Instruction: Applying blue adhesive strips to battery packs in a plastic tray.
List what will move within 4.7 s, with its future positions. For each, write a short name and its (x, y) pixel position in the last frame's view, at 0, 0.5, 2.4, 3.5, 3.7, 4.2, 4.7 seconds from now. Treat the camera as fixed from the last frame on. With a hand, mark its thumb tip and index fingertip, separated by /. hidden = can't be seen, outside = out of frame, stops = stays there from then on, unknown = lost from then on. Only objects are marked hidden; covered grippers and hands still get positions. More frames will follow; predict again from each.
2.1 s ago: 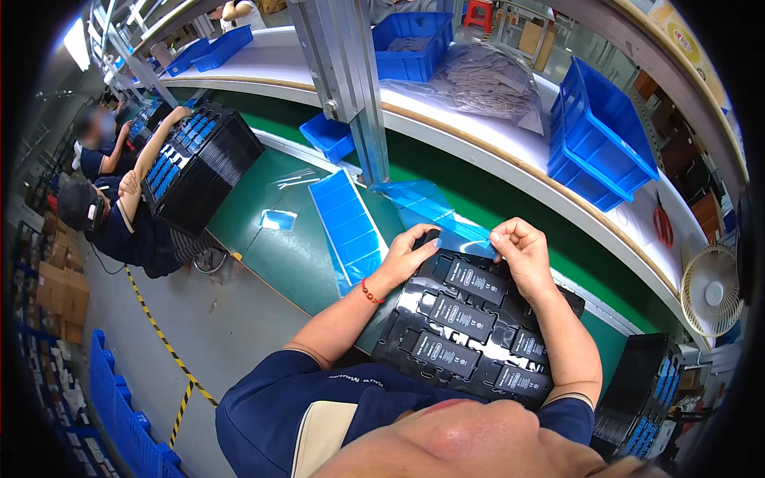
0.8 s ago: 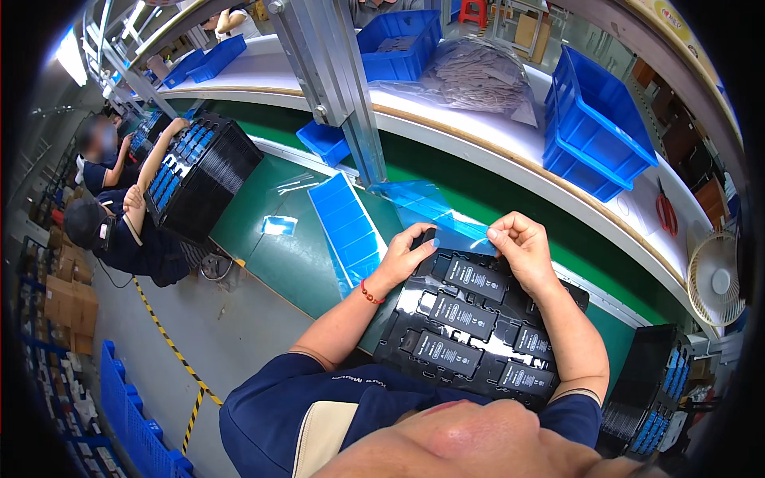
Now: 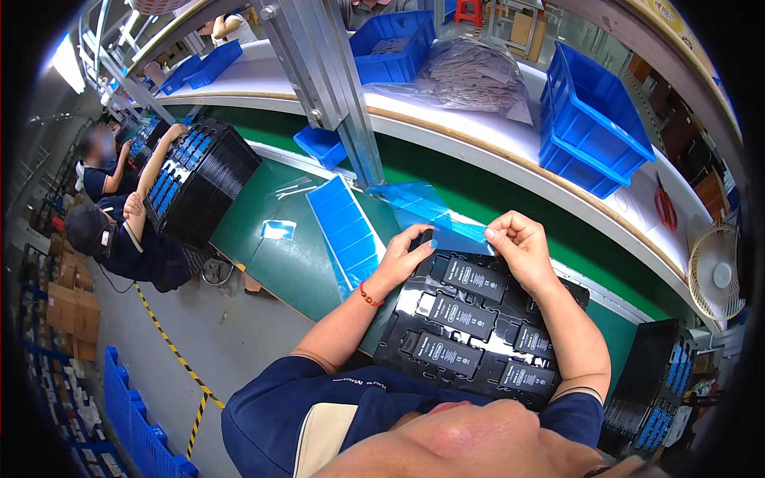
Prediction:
blue adhesive strip: (461, 238) hidden hidden (462, 238) (463, 237) (460, 222) (485, 267)

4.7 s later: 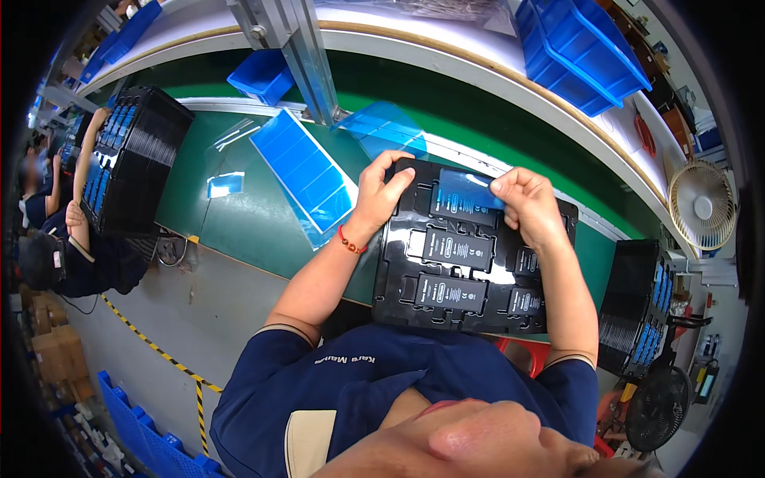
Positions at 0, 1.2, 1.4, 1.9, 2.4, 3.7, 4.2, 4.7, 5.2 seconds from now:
clear backing sheet with blue strips: (384, 129) (384, 132) (385, 132) (384, 131) (387, 132) (385, 131) (387, 132) (408, 140) (473, 196)
blue adhesive strip: (470, 190) (463, 210) (463, 210) (455, 207) (469, 209) (461, 210) (457, 211) (463, 205) (463, 205)
left hand: (410, 171)/(410, 162) (411, 176)/(413, 165) (410, 177)/(411, 166) (409, 177)/(410, 165) (409, 177)/(410, 165) (408, 177)/(410, 165) (408, 176)/(410, 163) (407, 172)/(399, 134) (471, 221)/(459, 145)
right hand: (494, 181)/(500, 186) (484, 202)/(489, 207) (484, 202)/(488, 209) (478, 216)/(483, 216) (493, 202)/(498, 208) (483, 203)/(489, 211) (481, 205)/(487, 212) (487, 205)/(509, 166) (513, 225)/(516, 213)

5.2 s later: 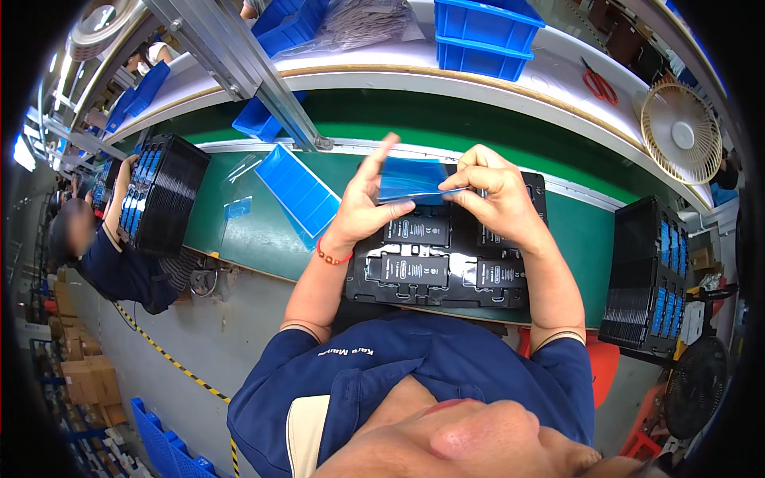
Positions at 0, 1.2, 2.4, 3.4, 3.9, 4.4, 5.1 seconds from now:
clear backing sheet with blue strips: (410, 177) (406, 207) (408, 205) (407, 209) (406, 211) (406, 208) (408, 201)
blue adhesive strip: (421, 195) (503, 199) stops
left hand: (412, 198)/(390, 139) (399, 207)/(402, 195) (398, 209)/(400, 198) (398, 212)/(401, 203) (397, 211)/(399, 203) (396, 211)/(399, 203) (402, 209)/(401, 181)
right hand: (451, 194)/(448, 181) (518, 191)/(527, 195) (514, 194)/(524, 198) (522, 192)/(530, 197) (518, 193)/(527, 198) (516, 195)/(524, 198) (449, 214)/(457, 179)

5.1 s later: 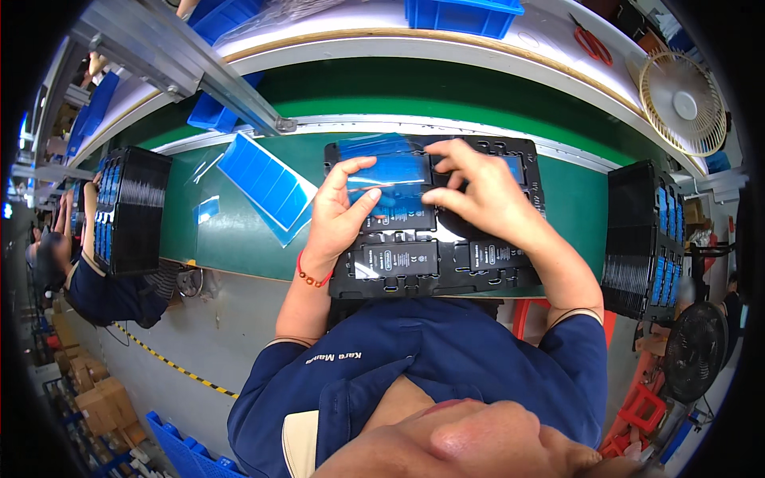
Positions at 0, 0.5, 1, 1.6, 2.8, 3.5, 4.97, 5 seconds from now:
clear backing sheet with blue strips: (385, 182) (387, 174) (387, 218) (383, 218) (384, 217) (383, 215) (270, 181) (239, 171)
blue adhesive strip: hidden (392, 199) (505, 188) (498, 204) (494, 205) (488, 212) stops
left hand: (379, 191)/(374, 159) (387, 204)/(390, 192) (376, 205)/(383, 206) (371, 200)/(375, 193) (371, 199)/(375, 193) (370, 198)/(374, 191) (283, 194)/(279, 192) (247, 192)/(244, 187)
right hand: (432, 193)/(439, 152) (426, 199)/(426, 184) (527, 179)/(530, 185) (515, 198)/(521, 205) (513, 206)/(521, 209) (528, 194)/(543, 168) (436, 198)/(444, 195) (439, 192)/(446, 192)

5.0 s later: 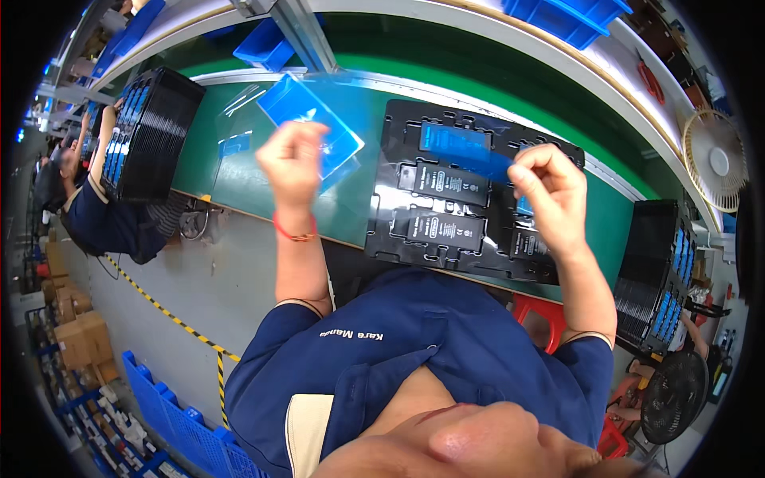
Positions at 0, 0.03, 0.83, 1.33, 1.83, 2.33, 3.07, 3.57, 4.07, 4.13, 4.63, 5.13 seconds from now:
clear backing sheet with blue strips: (329, 119) (295, 101) (405, 106) (405, 108) (411, 110) (411, 110) (443, 177) (449, 174) (443, 196) stops
blue adhesive strip: (480, 161) (476, 166) (450, 184) (449, 184) (447, 186) (447, 183) hidden hidden hidden hidden hidden hidden
blue adhesive strip: hidden hidden hidden hidden hidden hidden (466, 179) (501, 202) (540, 246) stops
left hand: (341, 135)/(334, 134) (300, 125)/(296, 120) (404, 153)/(407, 131) (404, 154)/(406, 132) (430, 172)/(413, 132) (411, 160)/(412, 134) (434, 187)/(439, 148) (447, 212)/(432, 193) (421, 184)/(425, 154) stops
right hand: (500, 176)/(508, 175) (502, 171)/(507, 173) (475, 176)/(486, 185) (474, 179)/(484, 187) (472, 183)/(482, 190) (476, 181)/(491, 152) (479, 195)/(482, 177) (530, 216)/(537, 213) (554, 241)/(561, 248) stops

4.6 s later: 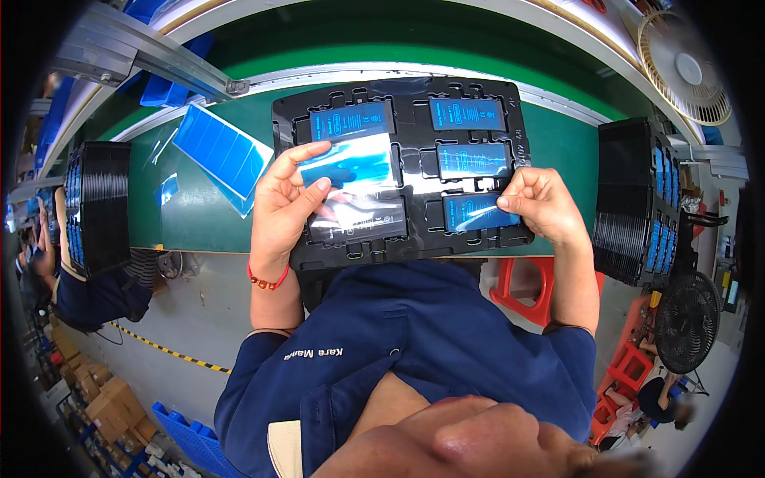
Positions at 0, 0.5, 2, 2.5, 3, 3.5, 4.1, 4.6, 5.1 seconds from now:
clear backing sheet with blue strips: (355, 185) (356, 185) (344, 165) (339, 192) (314, 284) (303, 280) (303, 287) (302, 288) hidden
blue adhesive strip: hidden hidden (343, 186) (410, 154) (350, 181) (350, 218) (372, 219) stops
left hand: (327, 178)/(325, 143) (325, 177)/(324, 143) (348, 207)/(338, 153) (291, 188)/(265, 154) (336, 213)/(362, 205) (329, 230)/(336, 201) (308, 236)/(327, 200) (306, 236)/(328, 200) (316, 242)/(334, 221)
right hand: (499, 200)/(510, 203) (497, 199)/(509, 202) (364, 207)/(352, 190) (432, 154)/(431, 157) (365, 224)/(362, 203) (388, 204)/(393, 194) (396, 204)/(408, 209) stops

